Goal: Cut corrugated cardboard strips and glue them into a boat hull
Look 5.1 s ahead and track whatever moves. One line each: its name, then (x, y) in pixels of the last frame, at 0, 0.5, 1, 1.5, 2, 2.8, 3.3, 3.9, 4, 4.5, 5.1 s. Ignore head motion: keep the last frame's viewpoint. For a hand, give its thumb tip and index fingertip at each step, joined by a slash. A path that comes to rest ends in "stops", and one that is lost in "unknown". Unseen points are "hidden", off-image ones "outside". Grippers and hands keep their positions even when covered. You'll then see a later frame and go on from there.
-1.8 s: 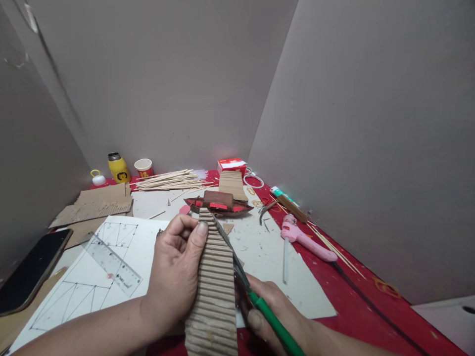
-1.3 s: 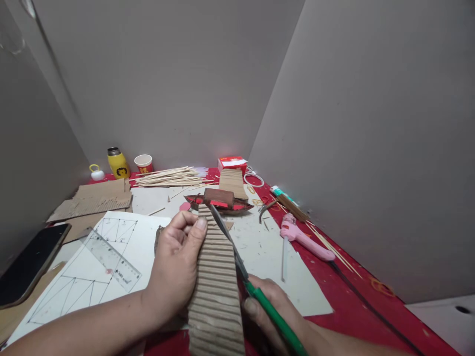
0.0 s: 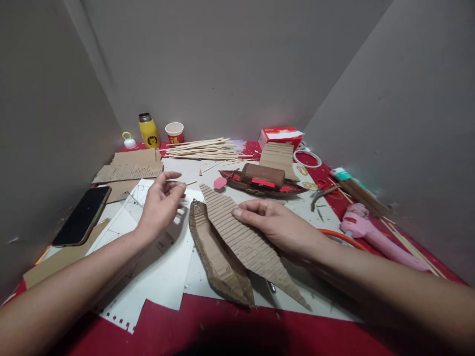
leaf-shaped corrugated cardboard piece: (245, 240) (235, 256) (227, 254) (243, 248) (214, 223) (254, 224) (271, 233) (319, 239) (335, 241) (378, 236) (352, 226)
scissors with green and orange handles: (327, 235) (327, 235) (327, 235) (327, 235) (312, 232) (357, 237) (316, 256) (356, 266) (366, 266) (421, 271) (450, 253)
left hand: (188, 186)/(183, 178) (192, 206)/(197, 201) (193, 207)/(204, 210) (190, 192)/(185, 184) (212, 192)/(212, 187) (247, 176)/(252, 174) (260, 189)/(264, 183) (331, 183)/(311, 181) (341, 177)/(329, 177) (387, 159)/(386, 156) (348, 163)/(352, 160)
right hand: (227, 216)/(233, 220) (222, 227)/(232, 231) (219, 223)/(228, 233) (226, 213)/(241, 222) (325, 248)/(329, 246) (338, 269)/(318, 244) (314, 306)/(287, 256) (332, 287)/(313, 276) (334, 281)/(319, 275) (376, 284)/(340, 279) (417, 273)/(358, 263)

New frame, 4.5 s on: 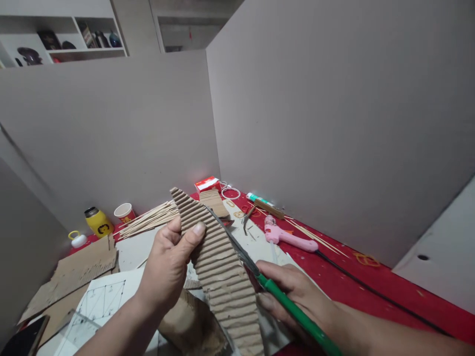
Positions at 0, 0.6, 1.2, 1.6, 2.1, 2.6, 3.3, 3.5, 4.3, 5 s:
leaf-shaped corrugated cardboard piece: (220, 269) (218, 265) (215, 250) (176, 224) (189, 231) (194, 238) (202, 250) (201, 250) (213, 265) (222, 273)
scissors with green and orange handles: (260, 277) (267, 257) (279, 251) (253, 271) (253, 280) (256, 285) (255, 286) (255, 287) (256, 288) (257, 268)
left hand: (204, 225)/(209, 220) (201, 227)/(206, 223) (234, 257)/(228, 257) (190, 228)/(184, 232) (202, 236)/(198, 240) (203, 232)/(205, 236) (205, 235)/(207, 242) (200, 230)/(202, 236) (198, 230)/(201, 239) (207, 233)/(211, 241)
right hand: (252, 300)/(256, 305) (264, 278)/(262, 283) (254, 280)/(252, 268) (255, 306)/(238, 280) (260, 314)/(246, 300) (259, 311)/(252, 308) (250, 309)/(245, 307) (252, 314)/(249, 312) (255, 314)/(250, 313) (258, 286)/(255, 293)

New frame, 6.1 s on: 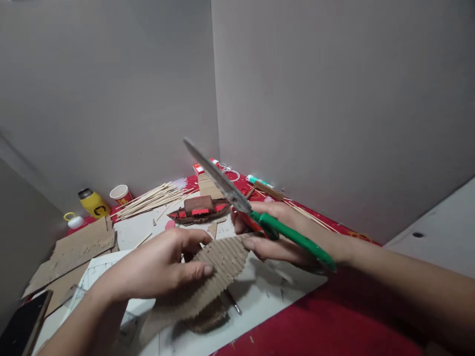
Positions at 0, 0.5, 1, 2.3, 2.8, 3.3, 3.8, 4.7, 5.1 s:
leaf-shaped corrugated cardboard piece: (204, 282) (190, 218) (211, 234) (222, 254) (174, 230) (190, 286) (200, 296) (188, 297) (188, 290)
scissors with green and orange handles: (249, 212) (249, 230) (245, 242) (247, 253) (263, 234) (257, 243) stops
left hand: (217, 272)/(227, 261) (183, 197)/(183, 185) (203, 206)/(199, 199) (207, 210)/(211, 208) (154, 196)/(148, 198) (167, 248)/(158, 248) (136, 251)/(133, 246) (163, 269)/(160, 263) (163, 268)/(158, 264)
right hand: (245, 240)/(248, 235) (261, 252)/(237, 245) (257, 271)/(236, 259) (242, 279)/(237, 273) (273, 248)/(270, 238) (230, 254)/(224, 243) (188, 273)/(189, 269) (180, 278)/(184, 273) (207, 283)/(197, 301)

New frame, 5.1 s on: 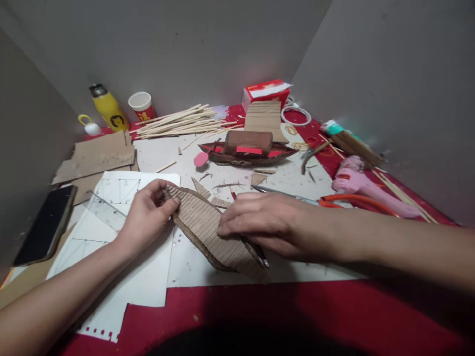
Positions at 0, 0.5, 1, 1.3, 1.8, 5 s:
leaf-shaped corrugated cardboard piece: (210, 227) (208, 230) (213, 240) (213, 240) (201, 229) (189, 184)
left hand: (182, 198)/(177, 192) (183, 198)/(177, 193) (183, 200)/(177, 185) (185, 199)/(181, 182) (184, 200)/(182, 182) (196, 153)/(211, 172)
right hand: (239, 228)/(221, 241) (240, 231)/(222, 252) (197, 215)/(190, 214) (194, 215)/(192, 218) (256, 290)/(232, 282) unknown

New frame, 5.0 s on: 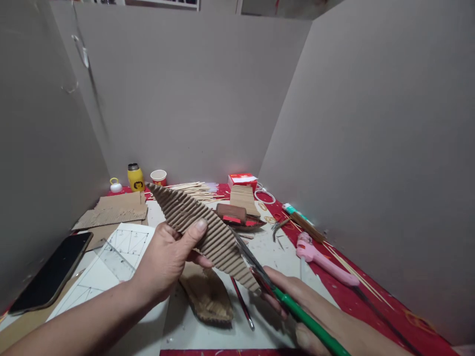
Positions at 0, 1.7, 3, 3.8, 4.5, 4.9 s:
leaf-shaped corrugated cardboard piece: (206, 234) (227, 260) (236, 301) (205, 260) (197, 268) (198, 269)
scissors with green and orange handles: hidden (271, 304) (304, 257) (304, 262) (279, 295) (282, 300)
left hand: (210, 222)/(215, 230) (231, 245)/(235, 258) (233, 244)/(238, 248) (221, 255)/(235, 267) (217, 277)/(230, 278) (217, 281)/(232, 285)

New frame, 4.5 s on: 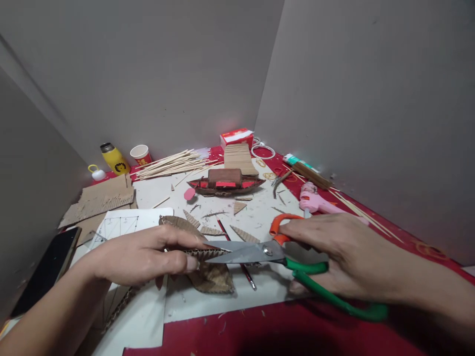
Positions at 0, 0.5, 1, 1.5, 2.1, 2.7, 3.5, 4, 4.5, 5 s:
leaf-shaped corrugated cardboard piece: (174, 257) (175, 258) (182, 247) (191, 218) (200, 222) (207, 234) (213, 246) (215, 251) (222, 258) (224, 264)
scissors with green and orange handles: (278, 253) (281, 259) (305, 234) (277, 238) (261, 257) (265, 260) (263, 266) (263, 266) (267, 270) (271, 273)
left hand: (200, 262)/(216, 259) (199, 267)/(218, 267) (197, 243)/(220, 243) (192, 207)/(200, 192) (197, 211)/(190, 192) (201, 213)/(191, 193) (204, 217)/(202, 211) (208, 218)/(208, 213) (217, 227)/(214, 223) (211, 220)/(213, 220)
right hand: (283, 282)/(301, 259) (284, 283)/(306, 269) (296, 251)/(295, 231) (277, 264)/(254, 232) (263, 297)/(228, 249) (269, 297)/(245, 272) (260, 297)/(234, 265) (255, 295)/(239, 274) (258, 295)/(237, 276) (248, 296)/(237, 276)

